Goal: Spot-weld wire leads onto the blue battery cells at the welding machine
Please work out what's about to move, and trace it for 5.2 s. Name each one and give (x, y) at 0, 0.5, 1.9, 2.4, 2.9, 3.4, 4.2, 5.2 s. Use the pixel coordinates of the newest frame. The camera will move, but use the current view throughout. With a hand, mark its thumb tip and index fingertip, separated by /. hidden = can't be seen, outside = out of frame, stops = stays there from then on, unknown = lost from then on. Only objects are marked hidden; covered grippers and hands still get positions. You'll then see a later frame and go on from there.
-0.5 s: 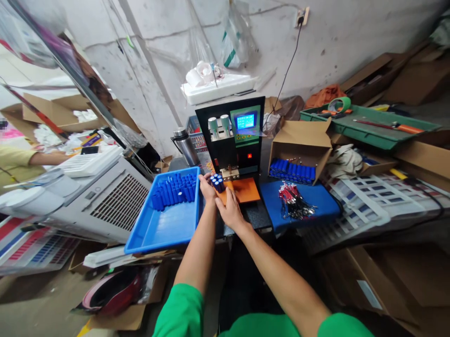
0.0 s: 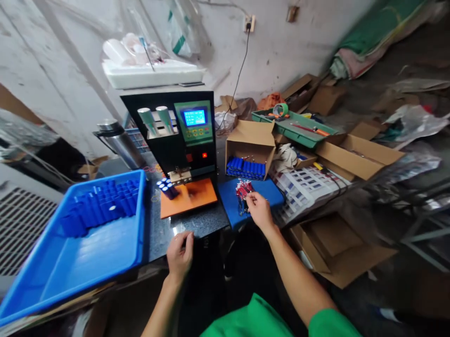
blue battery cell: hidden hidden hidden hidden (113, 220) (167, 204) (182, 195) (182, 196)
thin wire lead: hidden (241, 181) (210, 204) (196, 222) (203, 226) (208, 199) (190, 188) (189, 189)
left hand: (190, 235)/(192, 234) (195, 233)/(195, 232) (207, 213)/(207, 212) (198, 226)/(199, 229) (122, 220)/(113, 216) (173, 204)/(172, 201) (187, 195)/(187, 189) (188, 196)/(188, 190)
right hand: (245, 197)/(243, 197) (241, 176)/(241, 179) (208, 193)/(211, 196) (195, 223)/(197, 224) (203, 224)/(206, 225) (208, 196)/(210, 198) (187, 185)/(187, 187) (187, 186)/(187, 189)

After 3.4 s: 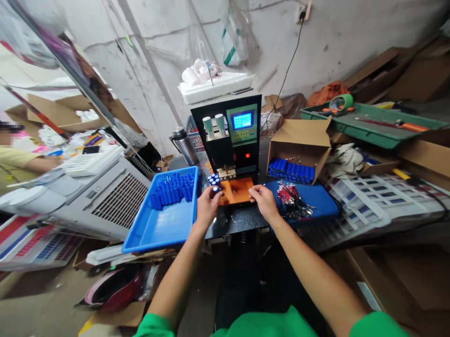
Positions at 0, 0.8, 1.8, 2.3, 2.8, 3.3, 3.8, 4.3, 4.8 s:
blue battery cell: (215, 191) (226, 186) (227, 186) (227, 186) (227, 186) (234, 187) stops
thin wire lead: (250, 192) (234, 180) (232, 181) (232, 180) (235, 185) (238, 185) (238, 185) (235, 189) (235, 183)
left hand: (220, 192)/(218, 189) (230, 186)/(231, 181) (231, 187)/(231, 182) (232, 187)/(231, 182) (232, 186)/(232, 184) (229, 199)/(228, 195) (230, 197)/(231, 197) (234, 193)/(236, 193) (235, 189)/(234, 191)
right hand: (250, 189)/(251, 192) (232, 177)/(231, 179) (231, 178)/(231, 181) (232, 179)/(232, 182) (236, 183)/(239, 189) (237, 182)/(241, 188) (237, 183)/(240, 188) (235, 188)/(237, 189) (233, 186)/(235, 187)

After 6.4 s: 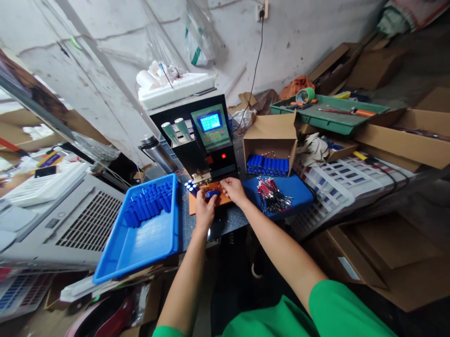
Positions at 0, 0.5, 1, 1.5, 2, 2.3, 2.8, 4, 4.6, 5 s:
thin wire lead: (221, 187) (218, 190) (219, 191) (219, 190) (219, 189) (219, 188) (219, 188) (211, 187) stops
left hand: (215, 194)/(210, 189) (210, 202)/(215, 197) (211, 206)/(217, 207) (214, 201)/(214, 197) (212, 197)/(210, 189) (214, 197)/(216, 189) (213, 193)/(213, 191) (212, 191)/(213, 185) stops
right hand: (219, 180)/(222, 185) (217, 184)/(221, 188) (218, 185)/(220, 188) (219, 184)/(221, 188) (219, 184)/(221, 188) (219, 184)/(220, 187) (219, 182)/(221, 186) (208, 184)/(211, 187) stops

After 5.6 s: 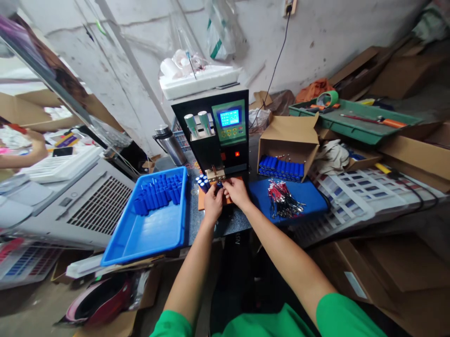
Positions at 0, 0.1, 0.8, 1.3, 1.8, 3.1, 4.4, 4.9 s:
blue battery cell: (217, 188) (217, 189) (227, 190) (283, 161) (280, 161) hidden hidden hidden
thin wire lead: (224, 183) (224, 184) (230, 188) (282, 155) (280, 155) hidden hidden hidden
thin wire lead: hidden hidden hidden hidden hidden (270, 178) (239, 197) (228, 199)
left hand: (223, 187)/(224, 183) (223, 188)/(225, 184) (227, 194)/(227, 185) (230, 191)/(229, 187) (230, 192)/(230, 187) (230, 193)/(230, 189) (235, 203)/(236, 199) (226, 204)/(228, 205)
right hand: (222, 181)/(223, 186) (224, 183)/(225, 189) (227, 191)/(226, 188) (278, 160)/(278, 155) (275, 162)/(274, 159) (269, 174)/(269, 176) (238, 185)/(237, 187) (226, 202)/(227, 202)

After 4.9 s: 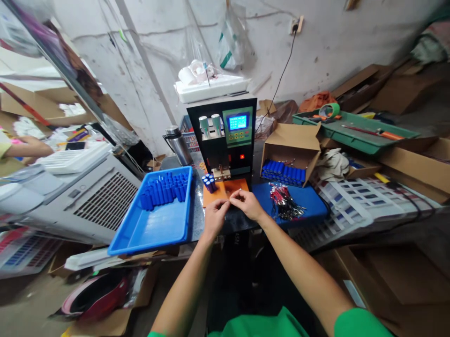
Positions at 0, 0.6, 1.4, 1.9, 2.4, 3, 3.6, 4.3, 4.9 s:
blue battery cell: hidden (207, 189) (220, 186) (221, 187) (221, 187) (221, 187) (221, 187) (227, 187) (230, 185)
thin wire lead: (233, 197) (235, 193) (232, 184) (227, 181) (227, 181) (226, 181) (230, 185) (233, 185) (232, 188)
left hand: (231, 202)/(232, 203) (211, 189)/(209, 183) (226, 187)/(226, 184) (227, 187)/(227, 183) (226, 187)/(227, 183) (226, 187)/(227, 183) (226, 187)/(226, 183) (225, 196)/(225, 195) (231, 193)/(231, 195)
right hand: (230, 199)/(232, 200) (233, 194)/(234, 197) (233, 182)/(234, 185) (227, 179)/(226, 182) (226, 179)/(226, 183) (226, 179)/(225, 183) (229, 185)/(232, 191) (231, 184)/(235, 190) (230, 188)/(231, 192)

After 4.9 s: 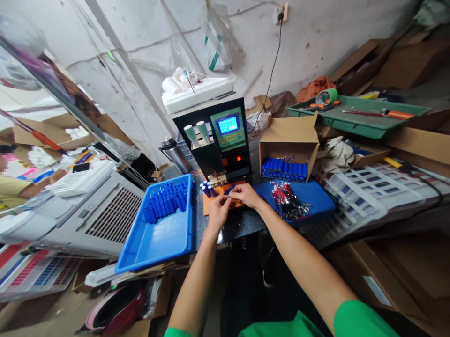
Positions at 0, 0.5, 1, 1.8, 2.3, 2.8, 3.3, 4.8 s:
thin wire lead: (231, 193) (237, 187) (237, 186) (229, 186) (226, 186) (225, 185) (225, 186) (229, 188)
left hand: (231, 198)/(232, 200) (229, 194)/(229, 189) stops
right hand: (228, 194)/(231, 197) (235, 183)/(238, 188) (237, 181)/(239, 186) (229, 181)/(232, 187) (224, 184)/(226, 188) (224, 184)/(225, 189) (222, 184)/(226, 189) (228, 188)/(229, 191)

